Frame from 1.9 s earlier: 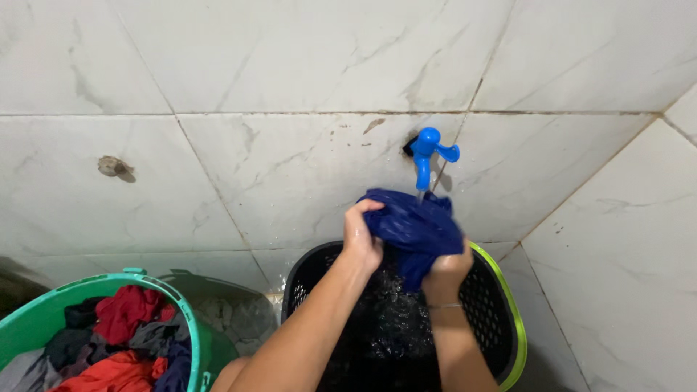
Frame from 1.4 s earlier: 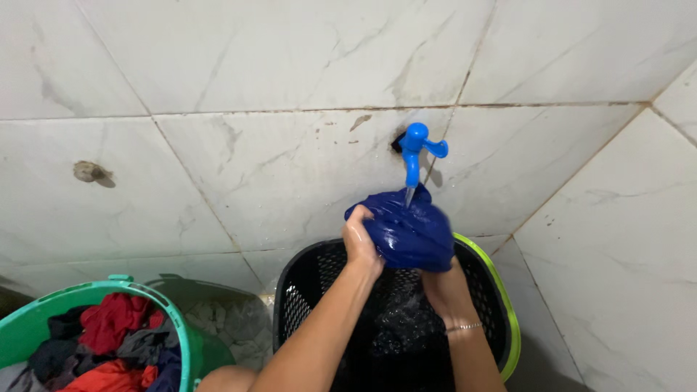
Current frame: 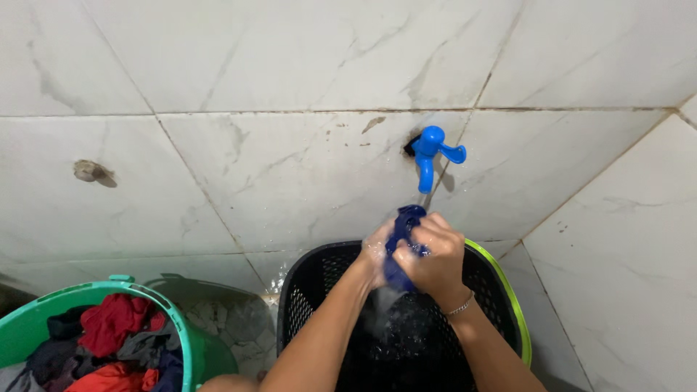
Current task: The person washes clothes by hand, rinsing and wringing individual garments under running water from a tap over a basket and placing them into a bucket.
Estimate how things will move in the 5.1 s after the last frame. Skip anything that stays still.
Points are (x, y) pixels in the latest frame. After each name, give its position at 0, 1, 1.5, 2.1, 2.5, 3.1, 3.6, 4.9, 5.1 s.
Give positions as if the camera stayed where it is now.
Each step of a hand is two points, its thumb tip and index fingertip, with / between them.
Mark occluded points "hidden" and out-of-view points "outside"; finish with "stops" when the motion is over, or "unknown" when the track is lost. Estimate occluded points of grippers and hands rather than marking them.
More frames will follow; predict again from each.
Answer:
royal blue garment: (403, 246) (408, 235) (410, 240) (398, 242) (418, 248) (396, 242) (399, 243) (424, 226) (414, 224)
left hand: (395, 217)/(413, 228) (382, 219)/(381, 204) (372, 219)/(399, 227) (370, 216)/(385, 221) (405, 243)/(407, 219) (375, 207)/(380, 209) (379, 216)/(392, 222) (424, 223)/(409, 200) (402, 211)/(393, 200)
right hand: (405, 240)/(413, 238) (439, 211)/(439, 214) (430, 211)/(426, 209) (417, 219)/(415, 214) (426, 215)/(405, 225) (417, 214)/(415, 224) (415, 215)/(421, 220) (440, 203)/(424, 208) (442, 201)/(425, 205)

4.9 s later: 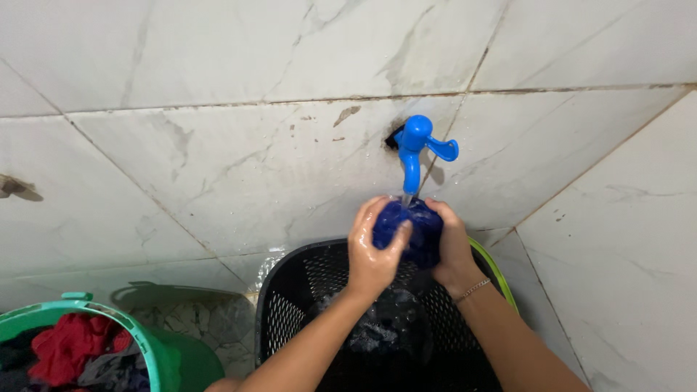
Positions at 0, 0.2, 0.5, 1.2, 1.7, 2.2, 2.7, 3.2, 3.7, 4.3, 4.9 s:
royal blue garment: (412, 229) (399, 228) (382, 221) (393, 234) (377, 250) (373, 250) (395, 238) (377, 272) (361, 267) (71, 359) outside
left hand: (411, 227)/(393, 201) (386, 214)/(376, 200) (340, 213)/(345, 202) (358, 227)/(363, 215) (345, 233)/(355, 227) (337, 233)/(346, 230) (367, 214)/(379, 215) (373, 243)/(386, 253) (351, 229)/(364, 237) outside outside
right hand: (429, 200)/(412, 206) (431, 200)/(411, 204) (404, 248)/(422, 197) (428, 212)/(421, 205) (409, 218)/(398, 216) (400, 216)/(383, 219) (411, 214)/(422, 219) (371, 273)/(392, 274) (363, 268)/(386, 258) (177, 250)/(178, 255) (17, 300)/(40, 269)

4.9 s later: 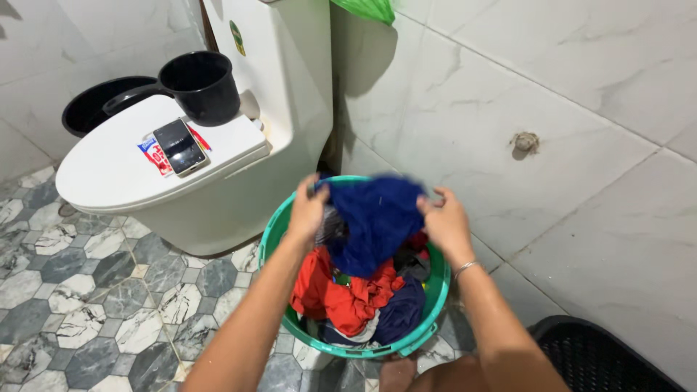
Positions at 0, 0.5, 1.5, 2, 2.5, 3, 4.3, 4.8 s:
left hand: (328, 184)/(322, 174) (443, 233)/(438, 209) outside outside/(613, 390) outside outside outside (678, 384)/outside
right hand: (418, 198)/(429, 190) (465, 234)/(465, 225) outside/(542, 389) outside outside outside outside outside

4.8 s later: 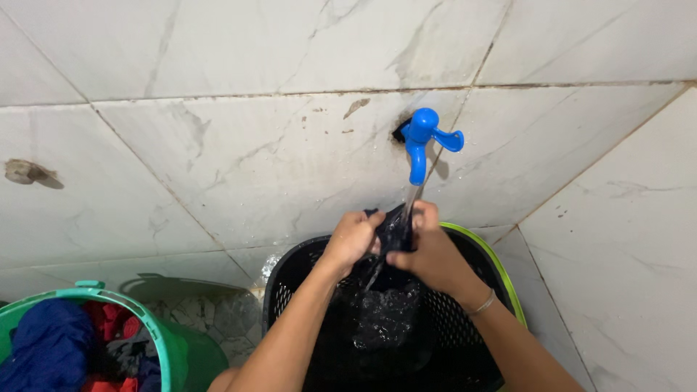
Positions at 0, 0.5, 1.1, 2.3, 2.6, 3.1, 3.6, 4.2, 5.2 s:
small black garment: (390, 245) (397, 256) (395, 239) (398, 243) (402, 229) (414, 244) (393, 234) (402, 245) (405, 237)
left hand: (383, 213)/(381, 235) (387, 228)/(383, 244) (374, 213)/(389, 212) (390, 195)/(395, 217) (383, 227)/(390, 209) (396, 233)/(397, 230) (396, 222)/(410, 206) (386, 217)/(384, 221) (397, 222)/(395, 202)
right hand: (396, 250)/(409, 220) (402, 229)/(400, 233) (419, 221)/(410, 216) (410, 209)/(409, 215) (402, 218)/(404, 210) (411, 215)/(408, 199) (411, 276)/(406, 266) (412, 221)/(417, 237) (424, 216)/(428, 240)

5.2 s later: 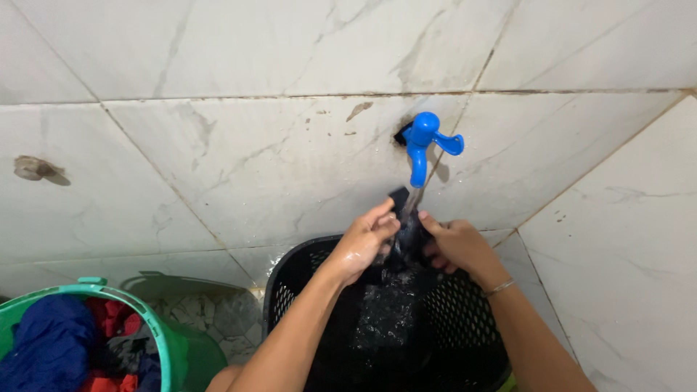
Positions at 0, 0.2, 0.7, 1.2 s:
left hand: (398, 223)/(396, 203) (396, 219)/(389, 195) (392, 258)/(388, 226) (389, 228)/(398, 214)
right hand: (425, 217)/(428, 240) (417, 229)/(419, 224) (410, 211)/(407, 221) (447, 212)/(444, 211)

